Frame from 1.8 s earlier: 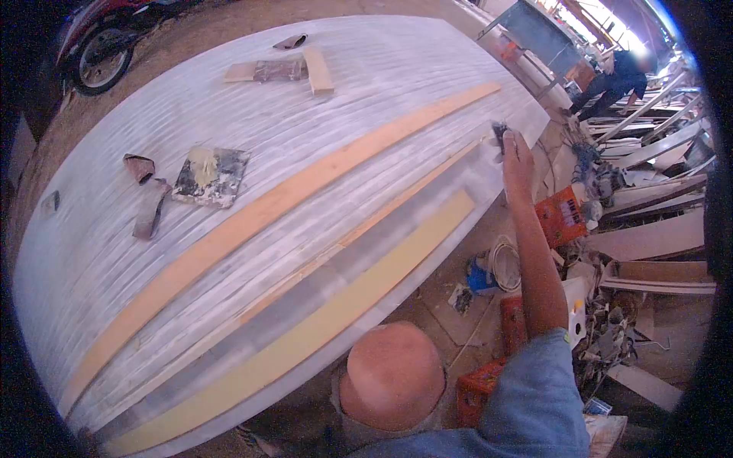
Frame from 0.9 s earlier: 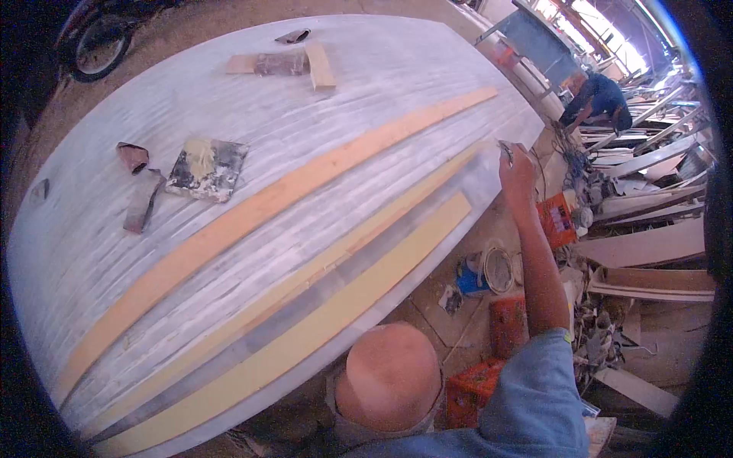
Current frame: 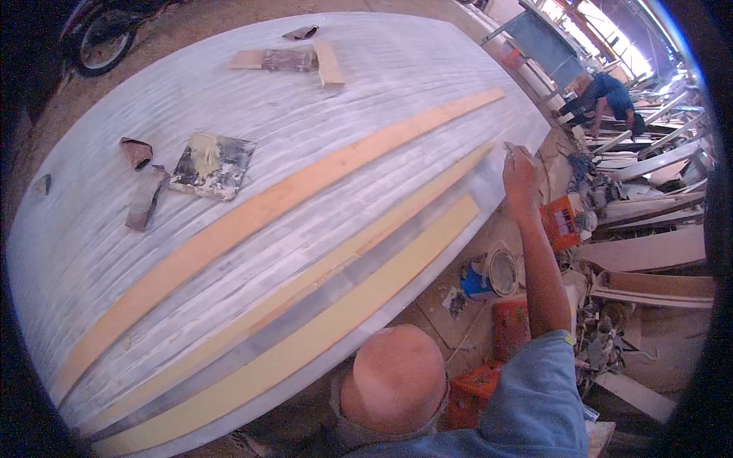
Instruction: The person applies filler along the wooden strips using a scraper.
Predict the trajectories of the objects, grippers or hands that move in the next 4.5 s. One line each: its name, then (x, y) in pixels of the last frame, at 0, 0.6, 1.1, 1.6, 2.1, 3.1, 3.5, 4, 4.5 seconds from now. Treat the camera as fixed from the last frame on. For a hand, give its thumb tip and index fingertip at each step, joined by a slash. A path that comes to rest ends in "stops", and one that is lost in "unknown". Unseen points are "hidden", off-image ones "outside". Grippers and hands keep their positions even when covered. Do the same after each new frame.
black filler scraper: (508, 150) (495, 159) (503, 149) (490, 152) (501, 144) (496, 171) (495, 142) (502, 138) (519, 141)
right hand: (509, 157)/(507, 144) (498, 165)/(494, 151) (506, 155)/(502, 144) (491, 164)/(492, 145) (503, 151)/(500, 139) (496, 185)/(493, 168) (499, 146)/(493, 142) (509, 144)/(497, 137) (520, 141)/(516, 134)

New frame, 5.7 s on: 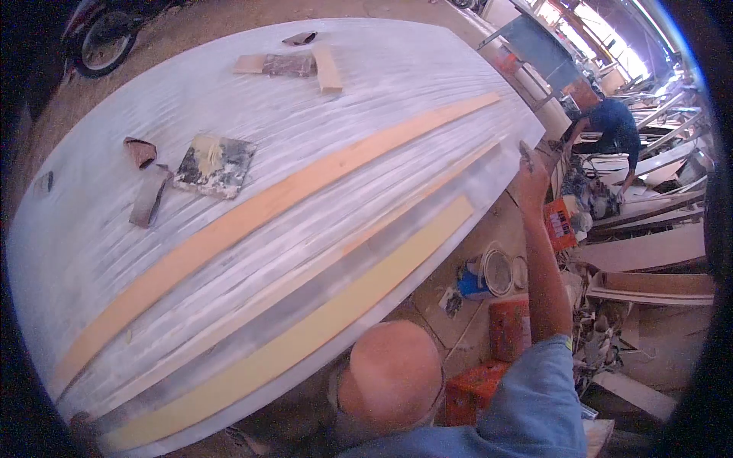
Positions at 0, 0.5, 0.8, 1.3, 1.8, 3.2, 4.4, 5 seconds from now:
black filler scraper: (525, 152) (498, 146) (511, 143) (502, 148) (483, 164) (502, 150) (469, 183) (333, 249)
long filler-coated wooden strip: (314, 269) (307, 265) (309, 268) (316, 270) (313, 274) (313, 270) (303, 280) (276, 301)
right hand: (522, 159)/(522, 143) (499, 163)/(498, 145) (514, 150)/(512, 138) (504, 156)/(501, 143) (486, 174)/(482, 162) (504, 154)/(501, 145) (481, 186)/(476, 175) (367, 267)/(328, 251)

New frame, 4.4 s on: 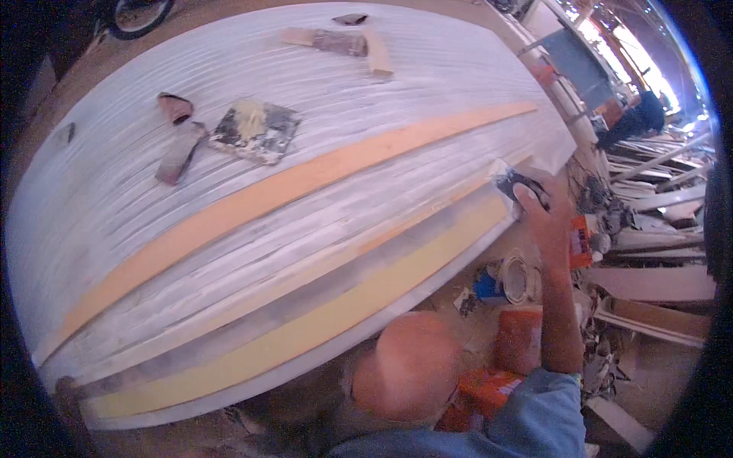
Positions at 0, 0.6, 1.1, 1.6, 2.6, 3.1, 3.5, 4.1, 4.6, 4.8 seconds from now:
black filler scraper: (512, 183) (378, 229) (364, 237) (429, 205) (437, 201) (464, 187) (454, 192) (451, 206) (455, 193) (447, 195)
long filler-coated wooden strip: (323, 261) (291, 279) (292, 277) (295, 275) (301, 270) (305, 262) (302, 263) (303, 260) (297, 252) (296, 248)
right hand: (524, 188)/(520, 177) (409, 251)/(372, 230) (392, 262)/(358, 253) (450, 226)/(422, 216) (458, 221)/(429, 212) (482, 204)/(457, 196) (475, 207)/(451, 195) (458, 204)/(461, 196) (459, 194)/(461, 184) (456, 194)/(458, 185)

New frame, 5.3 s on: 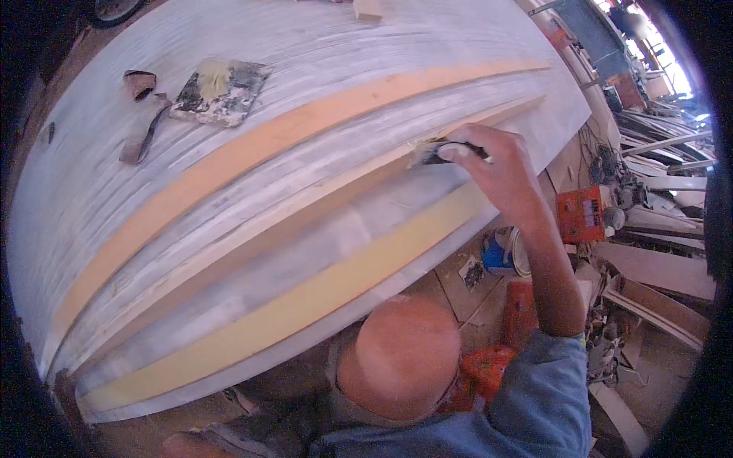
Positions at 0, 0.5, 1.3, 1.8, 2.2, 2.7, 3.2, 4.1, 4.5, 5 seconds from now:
black filler scraper: (434, 151) (498, 153) (444, 142) (464, 134) (451, 134) (443, 140) (467, 143) (445, 141) (466, 131) (458, 179)
right hand: (451, 153)/(456, 140) (494, 167)/(489, 144) (479, 165)/(444, 156) (482, 157)/(463, 126) (473, 159)/(445, 140) (464, 162)/(435, 148) (487, 156)/(463, 131) (470, 162)/(435, 152) (490, 149)/(461, 137) (469, 201)/(456, 162)

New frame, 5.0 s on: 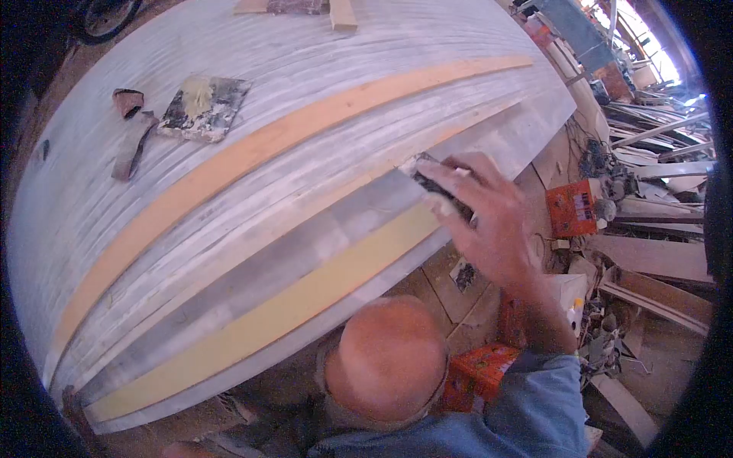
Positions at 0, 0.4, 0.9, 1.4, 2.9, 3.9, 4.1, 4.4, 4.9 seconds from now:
black filler scraper: (431, 180) (417, 187) (424, 200) (409, 148) (402, 176) (397, 132) (295, 217) (299, 210) (385, 161)
long filler-coated wooden strip: (275, 220) (282, 225) (280, 225) (279, 221) (277, 220) (276, 233) (262, 241) (267, 243) (276, 227)
left hand: (77, 399)/(77, 393) (75, 399)/(74, 391) (72, 397)/(70, 388) (68, 386)/(67, 379) (71, 390)/(66, 381) (78, 404)/(73, 396) (78, 405)/(72, 397) (77, 401)/(72, 394) (76, 396)/(71, 388)
right hand: (443, 201)/(427, 163) (417, 210)/(407, 178) (423, 219)/(413, 182) (433, 170)/(406, 140) (397, 196)/(395, 160) (425, 164)/(386, 136) (343, 235)/(291, 222) (330, 238)/(291, 231) (411, 184)/(379, 177)

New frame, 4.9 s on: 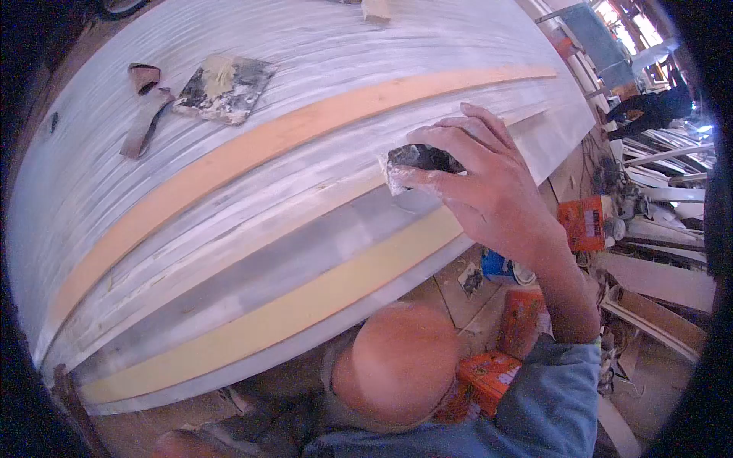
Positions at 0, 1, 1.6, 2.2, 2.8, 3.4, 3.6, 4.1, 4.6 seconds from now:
black filler scraper: (417, 161) (494, 139) (425, 218) (419, 212) (485, 180) (495, 167) (476, 183) (502, 168) (533, 153)
long filler-coated wooden strip: (286, 216) (302, 258) (308, 261) (306, 256) (309, 250) (308, 250) (312, 251) (301, 249) (300, 246)
left hand: (68, 376)/(64, 367) (65, 389)/(61, 381) (67, 396)/(64, 386) (65, 393)/(61, 385) (60, 382)/(57, 376) (60, 384)/(58, 381) unknown
right hand: (442, 187)/(410, 177) (511, 159)/(489, 134) (461, 240)/(423, 223) (447, 242)/(404, 230) (499, 199)/(475, 190) (512, 192)/(486, 168) (503, 195)/(476, 172) (519, 189)/(493, 178) (544, 172)/(525, 155)

